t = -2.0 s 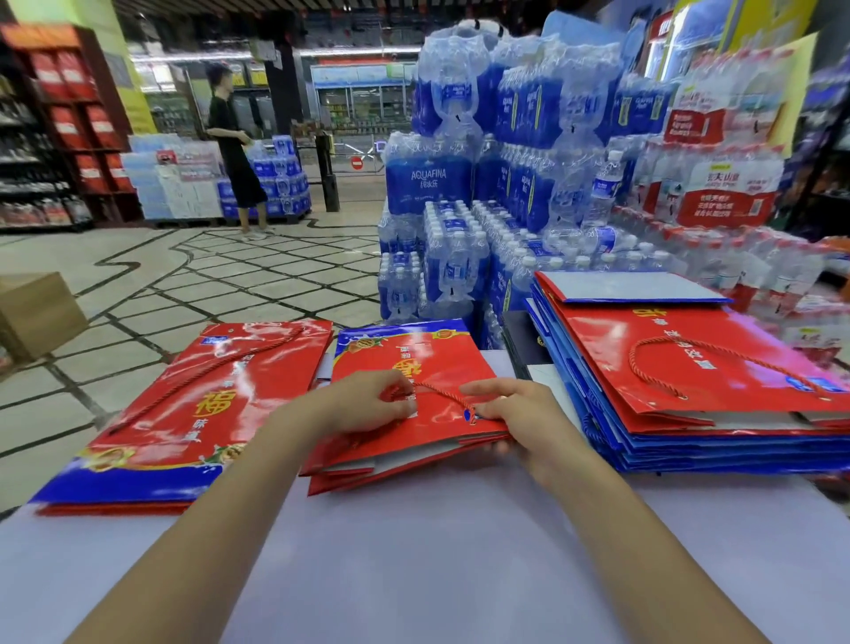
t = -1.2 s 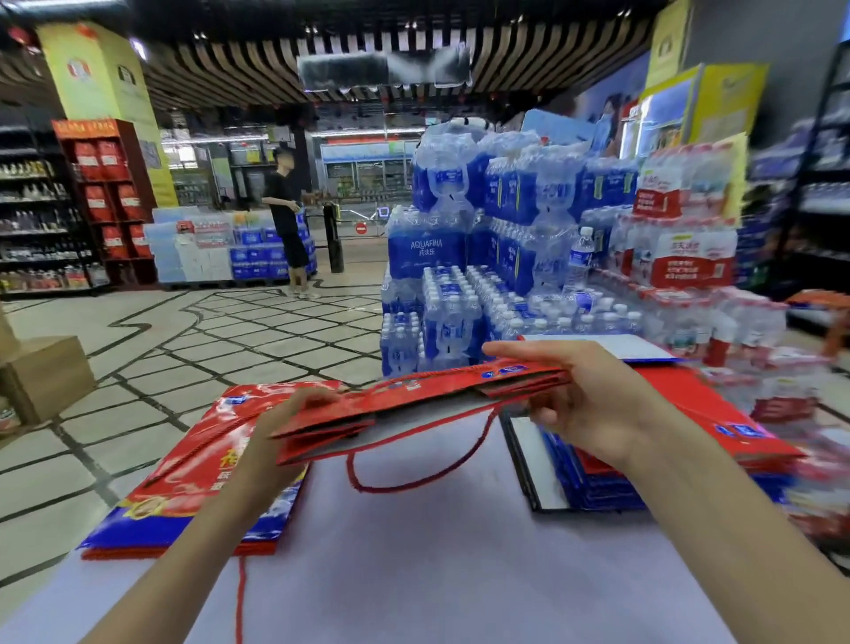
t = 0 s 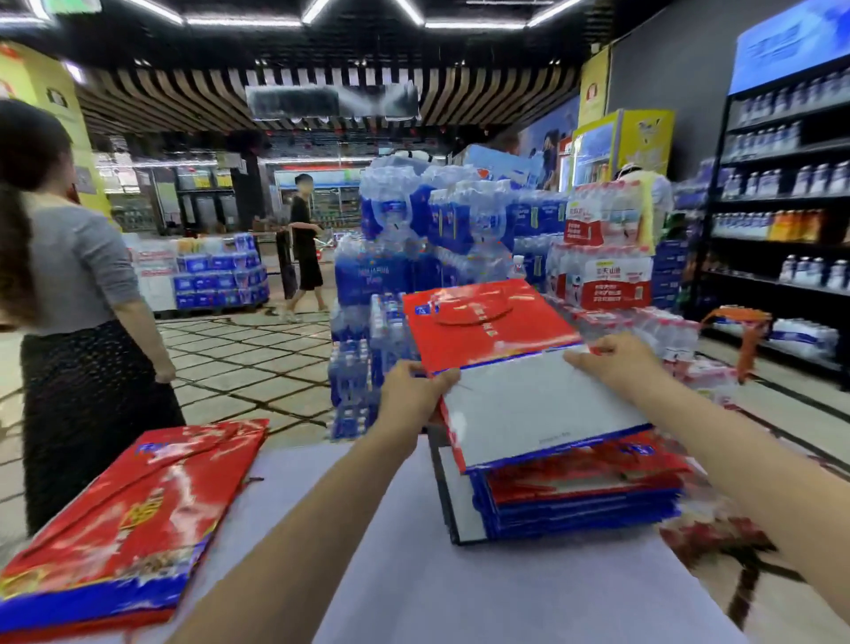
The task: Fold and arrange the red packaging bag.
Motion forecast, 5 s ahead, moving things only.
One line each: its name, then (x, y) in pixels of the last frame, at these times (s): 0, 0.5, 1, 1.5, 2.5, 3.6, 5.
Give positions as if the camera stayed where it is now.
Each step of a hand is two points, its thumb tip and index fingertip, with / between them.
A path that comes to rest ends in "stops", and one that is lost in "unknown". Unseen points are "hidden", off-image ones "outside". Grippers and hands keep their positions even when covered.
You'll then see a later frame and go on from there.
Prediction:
red and blue gift bag with rope handles: (518, 365) (548, 418) (546, 418) (536, 417) stops
red and blue gift bag with rope handles: (139, 511) (139, 511) (139, 511) (139, 511) (185, 462) (344, 439) (333, 377)
left hand: (457, 373)/(438, 376) (485, 416)/(476, 437) (486, 421)/(480, 442) (278, 437)/(285, 432) (55, 522)/(8, 540) (215, 482)/(224, 504) (228, 425)/(214, 408)
right hand: (561, 351)/(585, 366) (588, 414)/(604, 424) (593, 422)/(617, 433) (347, 429)/(365, 430) (207, 492)/(212, 479) (383, 446)/(376, 428) (386, 404)/(383, 381)

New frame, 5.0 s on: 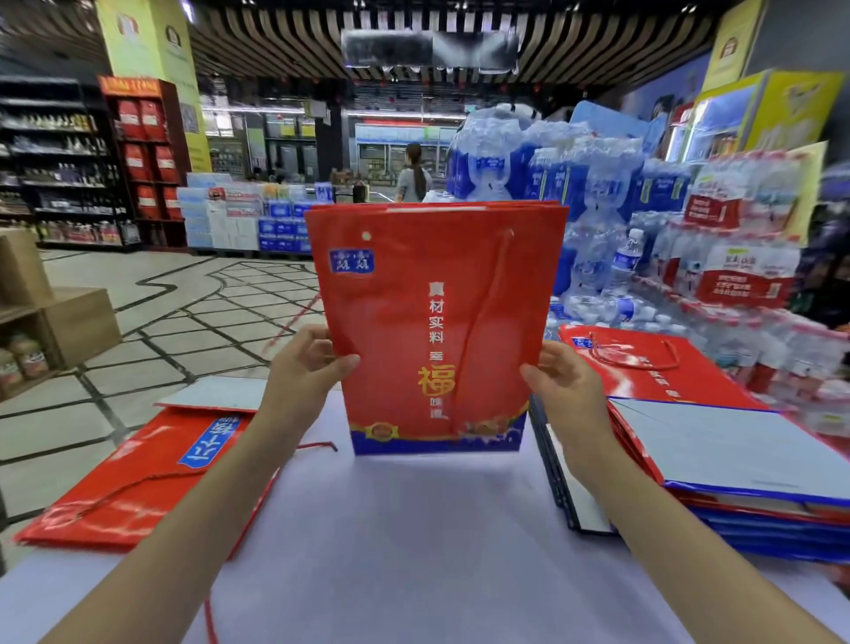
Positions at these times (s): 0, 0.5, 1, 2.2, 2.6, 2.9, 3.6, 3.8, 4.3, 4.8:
red and blue gift bag with rope handles: (436, 332) (433, 451) (436, 475) (429, 487) (425, 489) (416, 462) (414, 455) stops
left hand: (356, 362)/(346, 343) (320, 450)/(357, 456) (364, 473)/(379, 478) (369, 390)/(374, 424) (442, 472)/(455, 469) (458, 502)/(464, 495) (457, 501)/(469, 500) (458, 503)/(471, 503) (469, 498)/(478, 501) (474, 496)/(481, 502)
right hand: (519, 368)/(523, 343) (542, 488)/(517, 464) (426, 536)/(418, 519) (449, 516)/(440, 510) (520, 573)/(502, 520) (496, 539)/(487, 504) (489, 528)/(483, 507) (492, 527)/(483, 506) (492, 526)/(486, 507) (494, 516)/(500, 515)

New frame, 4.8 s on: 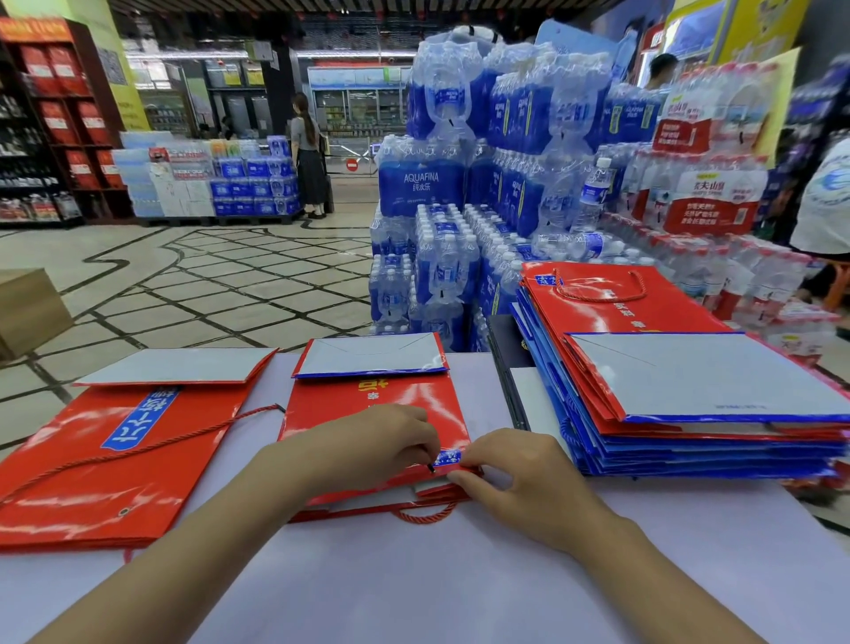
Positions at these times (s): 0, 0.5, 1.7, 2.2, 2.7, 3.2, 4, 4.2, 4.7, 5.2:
red and blue gift bag with rope handles: (375, 412) (375, 414) (385, 403) (380, 404) (375, 406) (373, 408) (377, 412) (375, 409) (371, 401) (379, 329)
left hand: (431, 450)/(440, 454) (428, 449)/(435, 457) (427, 447)/(454, 430) (428, 446)/(453, 430) (424, 443)/(447, 428) (410, 426)/(406, 445) (413, 392)/(419, 391) (434, 417)/(429, 396) (424, 433)/(428, 404) (379, 301)/(396, 318)
right hand: (451, 469)/(460, 466) (451, 469)/(458, 466) (462, 447)/(470, 454) (465, 454)/(477, 463) (467, 433)/(474, 435) (460, 440)/(467, 437) (435, 475)/(462, 468) (458, 443)/(470, 461) (508, 397)/(487, 409) (416, 450)/(421, 460)

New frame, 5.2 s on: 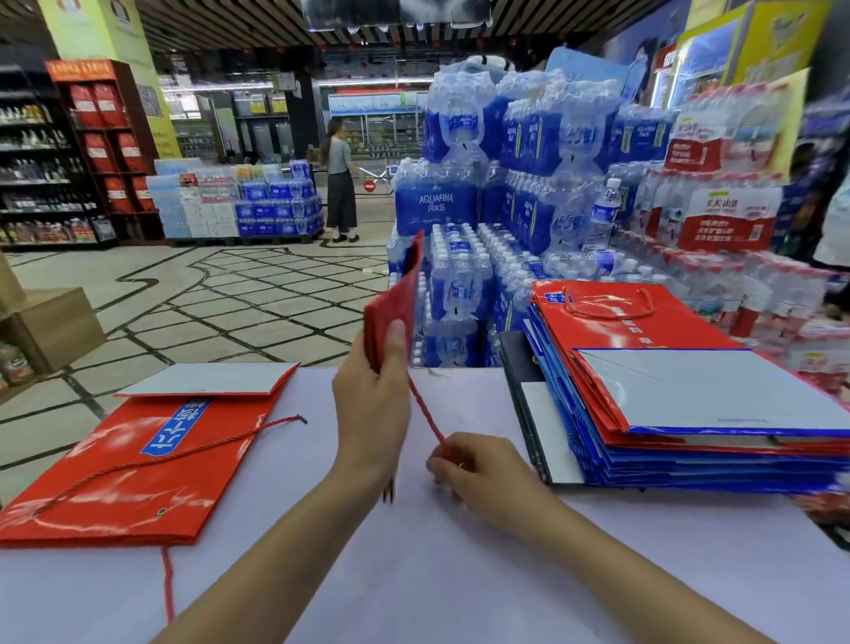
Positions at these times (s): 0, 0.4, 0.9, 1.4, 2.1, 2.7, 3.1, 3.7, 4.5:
red and blue gift bag with rope handles: (394, 345) (385, 366) (388, 412) (392, 409) (388, 413) (386, 411) (387, 408) (388, 409) (386, 401)
left hand: (395, 319)/(410, 335) (333, 351)/(326, 347) (330, 458)/(310, 444) (427, 441)/(422, 435) (334, 408)/(329, 397) (429, 438)/(426, 431) (415, 427)/(421, 425) (425, 452)/(434, 451) (423, 449)/(444, 446)
right hand: (428, 460)/(434, 469) (427, 392)/(439, 415) (439, 428)/(466, 420) (449, 424)/(467, 431) (438, 430)/(441, 429) (434, 429)/(436, 440) (434, 441)/(437, 445) (434, 484)/(443, 461) (432, 459)/(449, 452)

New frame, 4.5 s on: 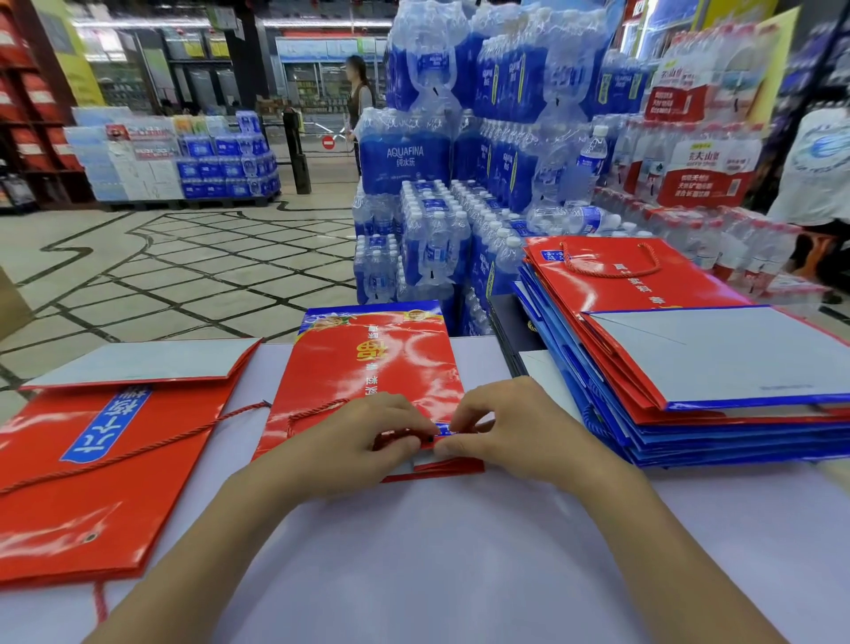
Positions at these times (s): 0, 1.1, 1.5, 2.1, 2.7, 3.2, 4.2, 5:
red and blue gift bag with rope handles: (372, 381) (369, 371) (365, 373) (361, 368) (357, 371) (361, 391) (363, 392) (405, 231)
left hand: (420, 436)/(444, 430) (412, 398)/(438, 382) (394, 393)/(417, 374) (407, 391)/(423, 382) (394, 391)/(395, 402) (356, 351)/(357, 347) (346, 377)/(341, 382) (342, 294)/(356, 325)
right hand: (433, 447)/(450, 436) (431, 396)/(433, 414) (428, 405)/(433, 426) (436, 399)/(451, 399) (439, 413)/(437, 409) (453, 431)/(453, 441) (414, 411)/(441, 400) (462, 260)/(475, 219)

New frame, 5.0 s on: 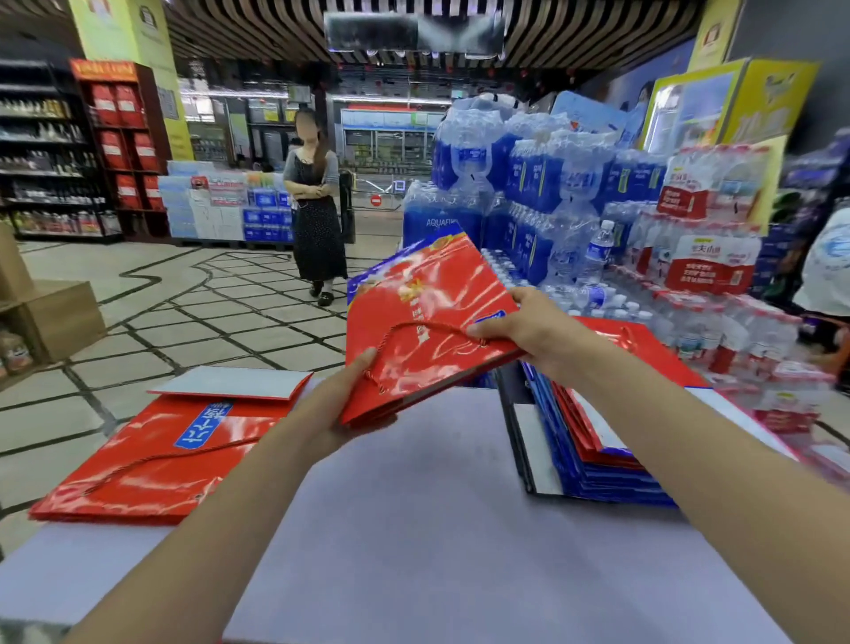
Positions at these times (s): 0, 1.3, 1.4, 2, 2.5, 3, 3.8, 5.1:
red and blue gift bag with rope handles: (425, 325) (592, 380) stops
red gift bag with long blue label: (186, 445) (186, 445) (186, 445) (201, 444) (215, 440) (357, 381) (412, 433) (404, 436)
left hand: (383, 350)/(389, 371) (565, 361)/(545, 360) (498, 358)/(493, 356) (113, 458)/(82, 463) (121, 462)/(75, 474) (299, 406)/(263, 404) (382, 441)/(380, 407) (365, 445)/(380, 452)
right hand: (463, 336)/(476, 308) (668, 366)/(677, 355) (575, 363)/(584, 360) (229, 461)/(260, 453) (243, 467)/(277, 434) (411, 404)/(400, 394) (459, 449)/(465, 455) (422, 479)/(431, 476)

